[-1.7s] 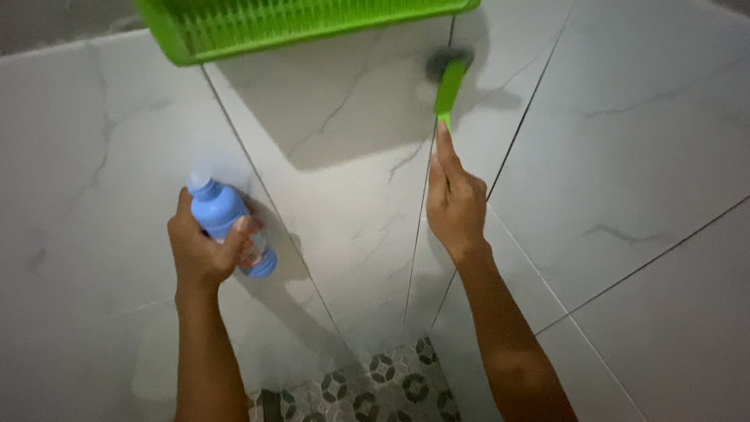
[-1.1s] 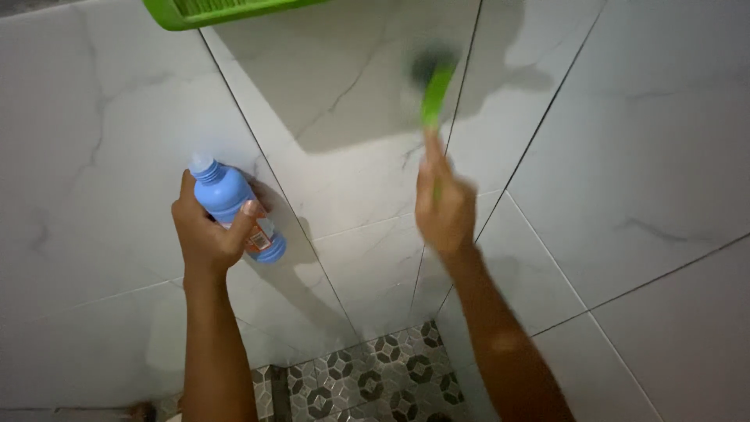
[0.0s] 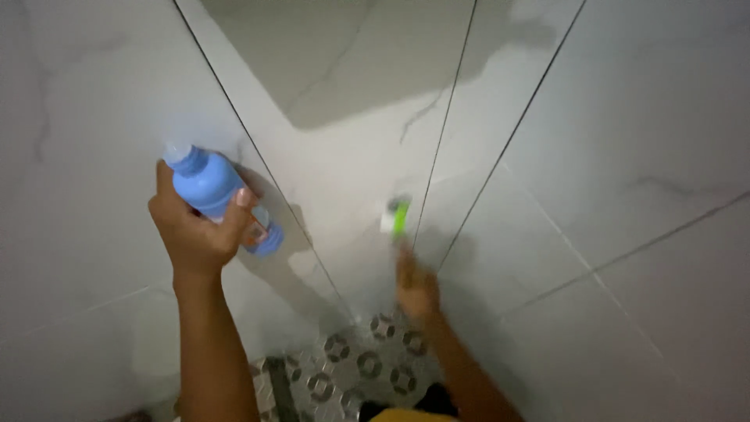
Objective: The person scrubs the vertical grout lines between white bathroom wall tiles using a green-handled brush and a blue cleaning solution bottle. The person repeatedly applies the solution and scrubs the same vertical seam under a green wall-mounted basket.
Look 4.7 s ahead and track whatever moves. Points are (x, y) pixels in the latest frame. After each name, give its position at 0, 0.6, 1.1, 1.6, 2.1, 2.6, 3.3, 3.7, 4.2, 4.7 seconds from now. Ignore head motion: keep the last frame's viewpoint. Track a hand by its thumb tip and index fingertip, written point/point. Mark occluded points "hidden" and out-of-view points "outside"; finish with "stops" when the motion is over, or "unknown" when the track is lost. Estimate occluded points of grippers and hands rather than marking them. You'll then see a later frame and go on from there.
blue cleaning solution bottle: (221, 200) (208, 194) (198, 188) (204, 190) (213, 189) (210, 188) (207, 194) (206, 198) (210, 194) (201, 194)
green-handled scrub brush: (400, 220) (403, 207) (378, 228) (397, 133) (410, 100) (438, 144) (431, 105) (390, 234) (374, 205) (362, 101)
left hand: (238, 194)/(202, 171) (234, 186)/(193, 161) (227, 180)/(186, 157) (224, 178)/(187, 166) (239, 181)/(194, 167) (231, 179)/(189, 163) (224, 182)/(188, 168) (227, 185)/(190, 173) (233, 186)/(188, 170) (225, 183)/(187, 172)
right hand: (407, 260)/(403, 247) (405, 249)/(406, 230) (394, 264)/(391, 239) (395, 198)/(396, 167) (402, 180)/(410, 143) (430, 201)/(433, 175) (428, 176)/(430, 140) (395, 268)/(396, 248) (381, 247)/(382, 218) (369, 179)/(367, 140)

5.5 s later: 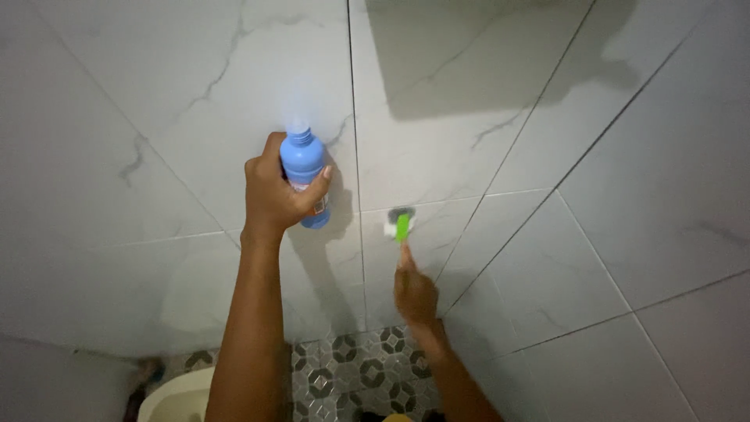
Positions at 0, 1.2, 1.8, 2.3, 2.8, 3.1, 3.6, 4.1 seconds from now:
blue cleaning solution bottle: (306, 176) (287, 188) (164, 56) (239, 28) (225, 24) (224, 31) (233, 27) (210, 33)
green-handled scrub brush: (402, 230) (366, 226) outside outside outside (395, 13) outside (352, 119)
left hand: (330, 170)/(299, 152) (309, 187)/(287, 153) (228, 54)/outside (283, 18)/outside (269, 15)/outside (264, 12)/outside (268, 14)/outside (241, 16)/outside
right hand: (404, 262)/(408, 237) (365, 263)/(365, 235) (407, 91)/(409, 59) (373, 97)/(368, 55) (563, 78)/(569, 36) (428, 109)/(424, 54) (404, 88)/(405, 31) (355, 188)/(357, 148)

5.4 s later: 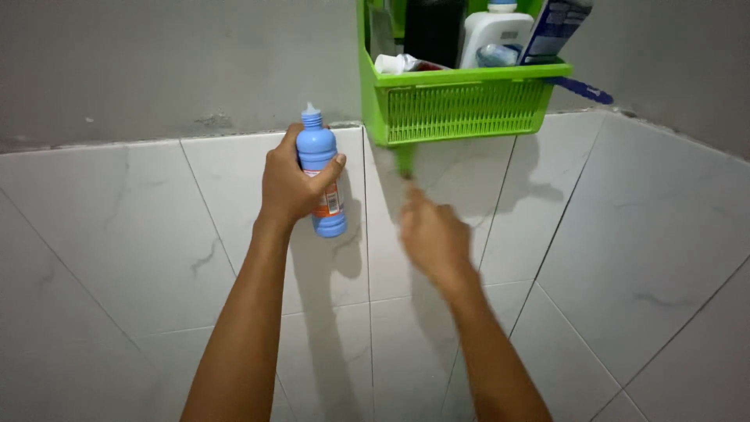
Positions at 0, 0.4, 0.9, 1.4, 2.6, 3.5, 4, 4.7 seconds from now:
green-handled scrub brush: (405, 161) (376, 241) (377, 216) (377, 207) (375, 231) (373, 186) (389, 156) (365, 187)
left hand: (342, 159)/(317, 138) (340, 162)/(314, 141) (340, 167)/(315, 137) (339, 167)/(316, 140) (337, 168)/(313, 153) (336, 166)/(312, 149) (339, 167)/(314, 140) (336, 167)/(311, 142)
right hand: (410, 204)/(409, 193) (381, 284)/(380, 253) (381, 262)/(382, 235) (380, 256)/(380, 226) (381, 273)/(381, 243) (384, 240)/(380, 204) (410, 196)/(407, 188) (390, 233)/(383, 215)

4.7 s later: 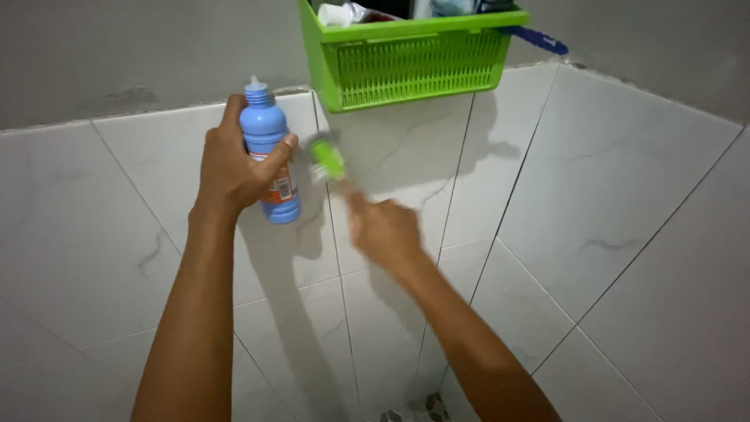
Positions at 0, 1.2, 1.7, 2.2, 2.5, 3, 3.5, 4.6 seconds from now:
green-handled scrub brush: (329, 162) (362, 214) (352, 206) (346, 166) (346, 196) (353, 253) (348, 239) (373, 145)
left hand: (295, 140)/(262, 113) (298, 140)/(267, 124) (298, 142)/(269, 125) (296, 144)/(269, 122) (293, 146)/(269, 122) (296, 147)/(269, 126) (292, 146)/(264, 128) (292, 143)/(260, 120)
right hand: (362, 208)/(352, 190) (372, 253)/(369, 224) (357, 247)/(357, 216) (348, 220)/(351, 187) (350, 242)/(351, 211) (357, 289)/(357, 260) (351, 276)/(352, 248) (376, 201)/(378, 171)

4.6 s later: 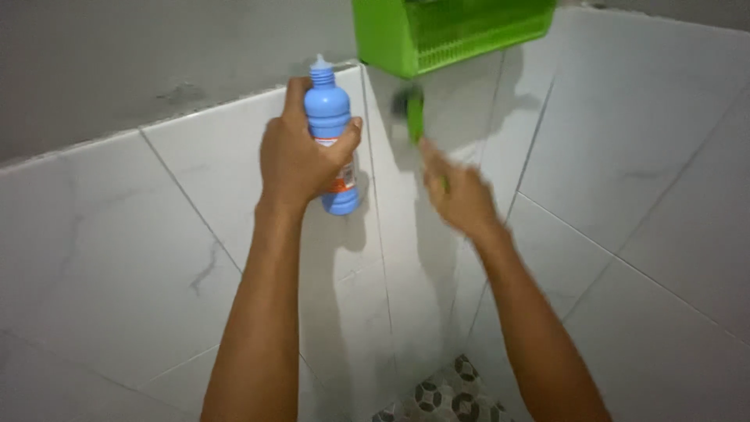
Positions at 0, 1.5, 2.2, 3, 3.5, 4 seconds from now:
blue cleaning solution bottle: (332, 138) (330, 141) (338, 140) (339, 133) (346, 135) (347, 142)
green-handled scrub brush: (415, 121) (443, 211) (483, 136) (494, 70) (415, 97) (391, 168)
left hand: (359, 124)/(320, 105) (348, 124)/(310, 105) (357, 122)/(326, 86) (361, 115)/(326, 85) (364, 115)/(334, 101) (370, 123)/(332, 110)
right hand: (426, 177)/(421, 146) (463, 244)/(448, 220) (495, 171)/(483, 148) (507, 108)/(491, 110) (429, 153)/(419, 126) (407, 219)/(397, 186)

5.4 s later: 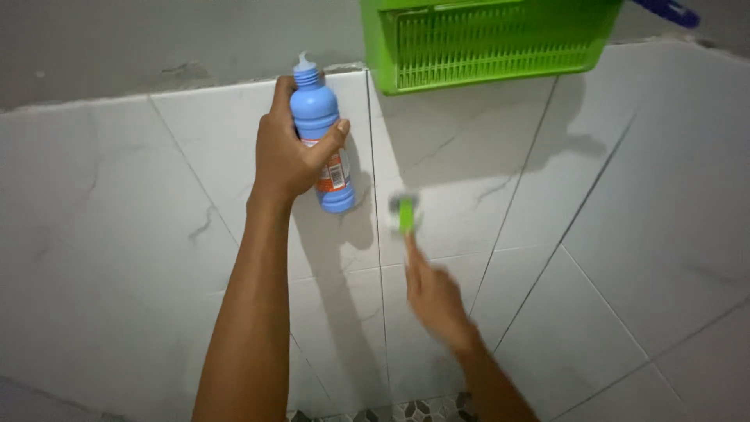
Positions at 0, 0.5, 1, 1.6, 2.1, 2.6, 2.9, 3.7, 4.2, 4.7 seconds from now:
blue cleaning solution bottle: (322, 137) (321, 146) (334, 149) (346, 226) (340, 235) (342, 233) (336, 237) (325, 239) (322, 241) (313, 242)
green-handled scrub brush: (405, 218) (388, 279) (393, 233) (395, 207) (418, 139) (423, 205) (435, 226) (432, 297) (459, 221) (496, 140)
left hand: (343, 122)/(314, 101) (343, 132)/(320, 103) (355, 137)/(330, 111) (363, 218)/(334, 188) (358, 234)/(333, 209) (358, 228)/(332, 207) (353, 230)/(327, 209) (339, 233)/(315, 213) (339, 234)/(311, 213) (328, 233)/(303, 215)
right hand: (407, 263)/(411, 227) (392, 306)/(396, 282) (401, 274)/(400, 249) (401, 256)/(401, 229) (418, 202)/(423, 169) (428, 258)/(427, 233) (438, 272)/(437, 246) (440, 329)/(439, 306) (463, 268)/(463, 242) (488, 201)/(493, 171)

